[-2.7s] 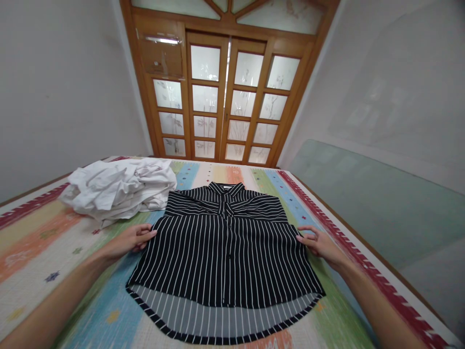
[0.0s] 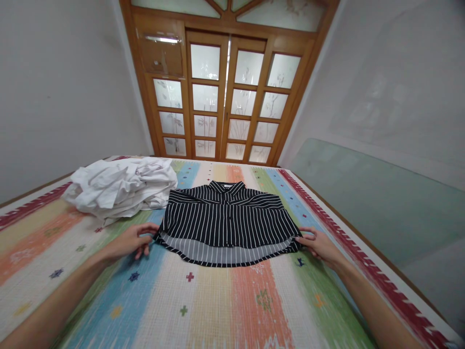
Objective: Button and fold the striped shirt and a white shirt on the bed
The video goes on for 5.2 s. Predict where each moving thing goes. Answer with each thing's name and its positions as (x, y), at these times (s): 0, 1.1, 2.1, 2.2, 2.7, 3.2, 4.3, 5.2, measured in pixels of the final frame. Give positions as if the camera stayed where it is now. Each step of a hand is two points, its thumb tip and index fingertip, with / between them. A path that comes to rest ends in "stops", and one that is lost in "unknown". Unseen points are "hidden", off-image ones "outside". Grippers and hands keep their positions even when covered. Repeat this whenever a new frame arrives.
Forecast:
left hand: (158, 240)/(161, 233) (161, 234)/(156, 240) (155, 233)/(167, 225) (161, 228)/(169, 227) (169, 196)/(171, 199) (174, 197)/(172, 197) (157, 245)/(144, 254) (165, 232)/(148, 242)
right hand: (294, 237)/(296, 231) (299, 240)/(304, 242) (296, 238)/(289, 233) (292, 230)/(288, 230) (277, 200)/(278, 205) (278, 199)/(281, 203) (301, 249)/(313, 256) (286, 238)/(293, 241)

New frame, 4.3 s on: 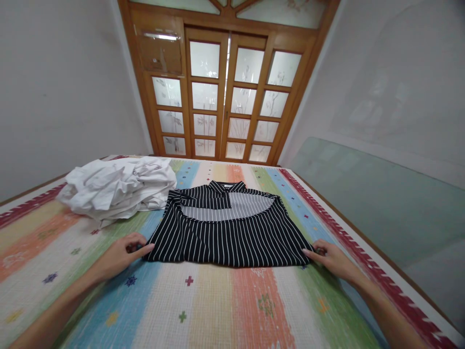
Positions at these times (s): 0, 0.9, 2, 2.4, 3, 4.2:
left hand: (155, 247)/(142, 257) (163, 234)/(146, 245) (170, 258)/(165, 267) (173, 211)/(184, 208) (172, 205)/(177, 203) (174, 197)/(176, 199)
right hand: (303, 251)/(316, 258) (288, 239)/(295, 243) (297, 243)/(300, 245) (289, 237)/(291, 240) (275, 210)/(270, 203) (271, 198)/(272, 202)

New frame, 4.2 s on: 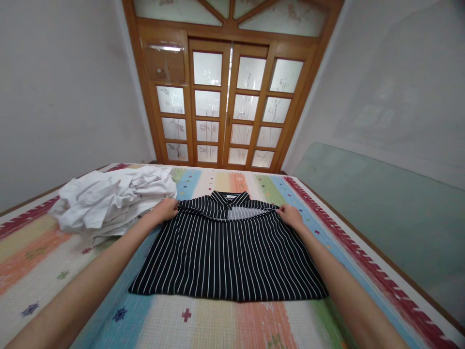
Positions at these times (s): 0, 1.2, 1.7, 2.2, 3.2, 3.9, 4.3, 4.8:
left hand: (174, 210)/(175, 212) (200, 208)/(199, 205) (191, 205)/(183, 208) (187, 205)/(181, 207) (181, 211)/(177, 208) (180, 204)/(180, 203) (188, 204)/(189, 203) (184, 201)/(186, 200)
right hand: (277, 210)/(279, 214) (253, 210)/(253, 205) (266, 207)/(272, 211) (275, 211)/(275, 207) (278, 212)/(278, 211) (280, 210)/(277, 208) (271, 206)/(270, 203) (277, 206)/(272, 204)

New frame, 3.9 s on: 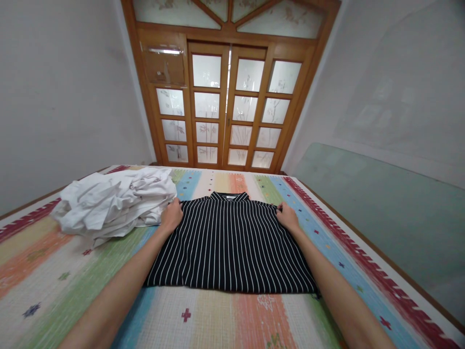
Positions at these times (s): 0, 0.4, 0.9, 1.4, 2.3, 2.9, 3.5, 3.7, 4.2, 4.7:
left hand: (180, 205)/(180, 204) (188, 205)/(188, 204) (184, 202)/(186, 201) (177, 204)/(182, 197) (201, 243)/(201, 227) (184, 277)/(193, 251) (158, 285)/(171, 249) (169, 268)/(175, 243) (192, 278)/(197, 245) (185, 249)/(182, 234)
right hand: (279, 210)/(277, 208) (270, 206)/(270, 204) (276, 206)/(271, 204) (276, 205)/(271, 205) (257, 237)/(257, 223) (255, 270)/(248, 247) (288, 268)/(285, 245) (284, 259)/(284, 240) (268, 258)/(267, 237) (273, 249)/(278, 234)

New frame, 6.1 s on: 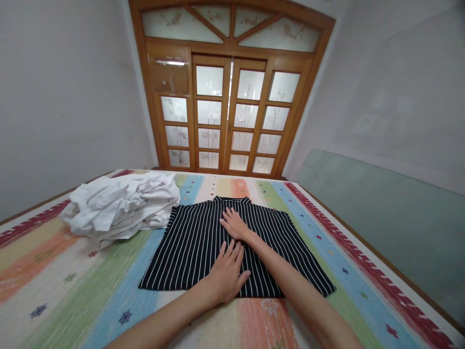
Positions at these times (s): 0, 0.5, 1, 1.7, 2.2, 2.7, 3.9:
black shirt with white stripes: (232, 247) (234, 249) (246, 248) (246, 259) (240, 262) stops
left hand: (251, 272)/(246, 247) (248, 276)/(246, 248) (243, 261)/(245, 251) (206, 246)/(226, 244) (204, 248)/(215, 242) (195, 233)/(188, 222) (196, 229)/(197, 227)
right hand: (220, 219)/(221, 211) (220, 209)/(228, 201) (239, 209)/(248, 204) (260, 219)/(272, 211) (263, 221)/(267, 205) (264, 225)/(259, 217) (265, 220)/(259, 213)

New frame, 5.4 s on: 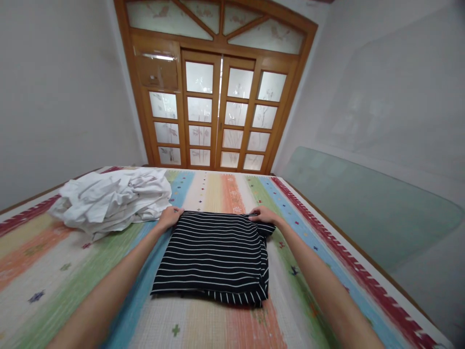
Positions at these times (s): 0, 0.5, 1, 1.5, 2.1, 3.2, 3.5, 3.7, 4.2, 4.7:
black shirt with white stripes: (217, 254) (217, 254) (217, 252) (218, 252) (222, 244) (240, 238) (242, 237) (252, 232) (271, 217) (287, 215)
left hand: (185, 210)/(183, 215) (190, 217)/(186, 207) (187, 216)/(184, 206) (205, 220)/(207, 212) (199, 219)/(201, 213) (211, 254)/(212, 236) (220, 266)/(219, 232) (234, 263)/(227, 230) (268, 239)/(254, 217) (234, 240)/(232, 224)
right hand: (248, 221)/(249, 219) (250, 223)/(248, 214) (253, 221)/(248, 217) (210, 281)/(203, 253) (234, 276)/(219, 263) (235, 255)/(236, 237) (237, 240)/(244, 225) (246, 234)/(253, 222) (269, 215)/(272, 208) (284, 215)/(284, 210)

